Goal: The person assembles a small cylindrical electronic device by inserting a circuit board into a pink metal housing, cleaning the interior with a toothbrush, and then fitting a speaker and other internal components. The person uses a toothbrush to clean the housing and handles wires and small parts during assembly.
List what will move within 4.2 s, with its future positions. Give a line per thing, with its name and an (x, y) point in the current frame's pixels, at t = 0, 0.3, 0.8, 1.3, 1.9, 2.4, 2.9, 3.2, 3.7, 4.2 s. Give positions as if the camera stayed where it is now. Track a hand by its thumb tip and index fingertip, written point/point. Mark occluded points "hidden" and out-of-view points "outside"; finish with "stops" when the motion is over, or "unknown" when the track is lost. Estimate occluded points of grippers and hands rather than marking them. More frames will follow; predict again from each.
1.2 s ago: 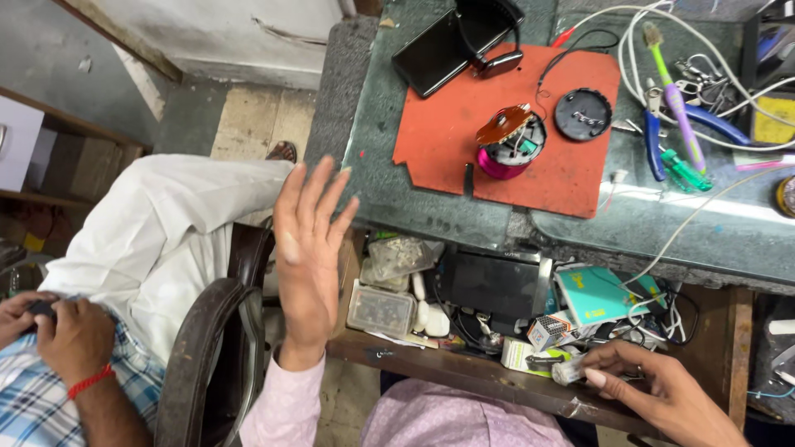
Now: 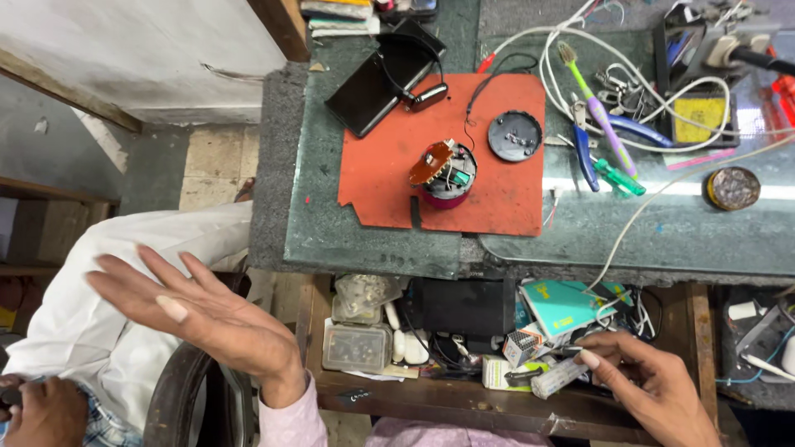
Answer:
small white connector with short wires: (555, 194) (555, 194) (555, 194) (555, 194) (555, 194) (578, 198) (573, 203) (571, 208) (575, 205) (549, 229)
left hand: (171, 300)/(103, 279) (190, 266)/(200, 200) (267, 253)/(222, 208) (359, 237)/(281, 189) (382, 225)/(331, 177) (496, 207)/(410, 129) (464, 218)/(437, 110) (459, 217)/(449, 133) (459, 224)/(452, 132) (482, 229)/(444, 125)
right hand: (590, 363)/(583, 350) (592, 365)/(588, 351) (592, 369)/(589, 355) outside/(691, 317) (590, 208)/(577, 176) (581, 200)/(594, 192) (579, 209)/(593, 208) (575, 214)/(592, 213) (579, 216)/(595, 215) (550, 235)/(568, 230)

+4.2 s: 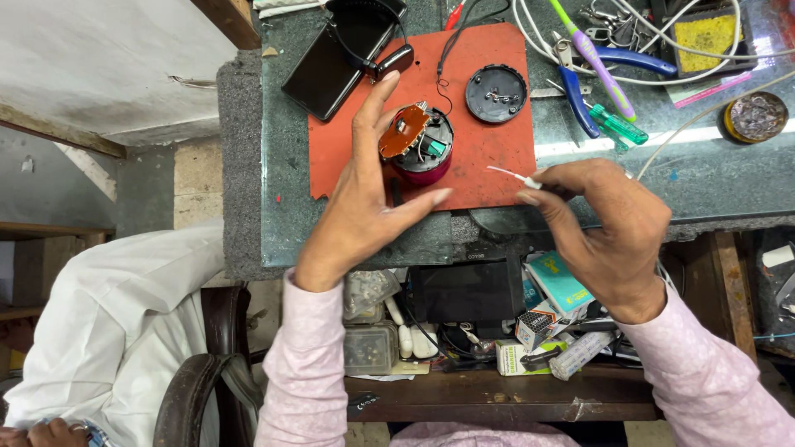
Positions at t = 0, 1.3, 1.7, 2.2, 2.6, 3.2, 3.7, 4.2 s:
small white connector with short wires: (529, 183) (507, 188) (506, 189) (488, 188) (459, 169) (507, 139) (553, 110) (551, 111)
left hand: (453, 193)/(386, 79) (415, 170)/(381, 88) (415, 173)/(386, 88) (452, 194)/(402, 81) (443, 190)/(402, 79) (448, 169)/(400, 73) (453, 169)/(423, 104) (452, 164)/(399, 99)
right hand: (529, 188)/(547, 178) (505, 201)/(527, 185) (502, 203)/(524, 187) (489, 198)/(507, 183) (464, 178)/(479, 163) (508, 152)/(535, 137) (566, 120)/(591, 103) (573, 118)/(584, 112)

